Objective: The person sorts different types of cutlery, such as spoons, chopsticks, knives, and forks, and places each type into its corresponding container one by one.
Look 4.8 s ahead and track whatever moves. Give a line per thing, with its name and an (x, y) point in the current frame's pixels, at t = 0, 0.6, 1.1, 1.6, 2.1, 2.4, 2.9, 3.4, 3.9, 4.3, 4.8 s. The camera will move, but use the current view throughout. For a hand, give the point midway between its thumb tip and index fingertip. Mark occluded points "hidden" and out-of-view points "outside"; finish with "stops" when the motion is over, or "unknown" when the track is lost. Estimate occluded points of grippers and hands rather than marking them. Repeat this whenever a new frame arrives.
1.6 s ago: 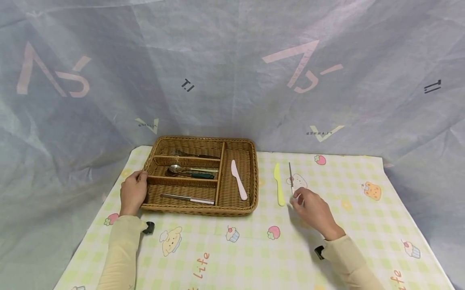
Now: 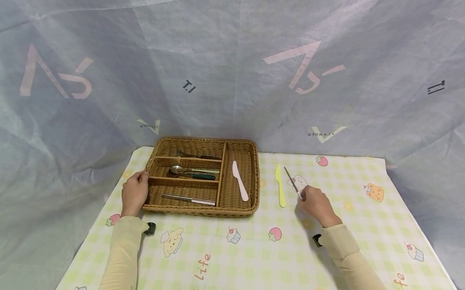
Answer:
metal chopstick with white handle: (295, 187) (294, 187) (299, 190) (308, 191) (319, 188) (319, 181) (279, 167) (236, 169) (200, 175) (186, 187) (187, 196)
right hand: (303, 200) (304, 202) (309, 207) (318, 209) (331, 207) (331, 199) (295, 183) (257, 182) (224, 186) (205, 196) (198, 203)

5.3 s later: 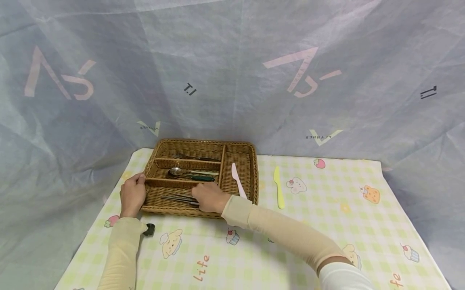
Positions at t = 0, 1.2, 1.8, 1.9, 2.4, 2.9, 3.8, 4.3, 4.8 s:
yellow plastic knife: (278, 188) (278, 188) (278, 188) (279, 187) (282, 189) (286, 192) (296, 186) (274, 168) (247, 167)
right hand: (201, 203) (297, 189) (285, 186) (282, 190) (286, 196) (293, 203) (299, 198) (278, 180) (255, 177)

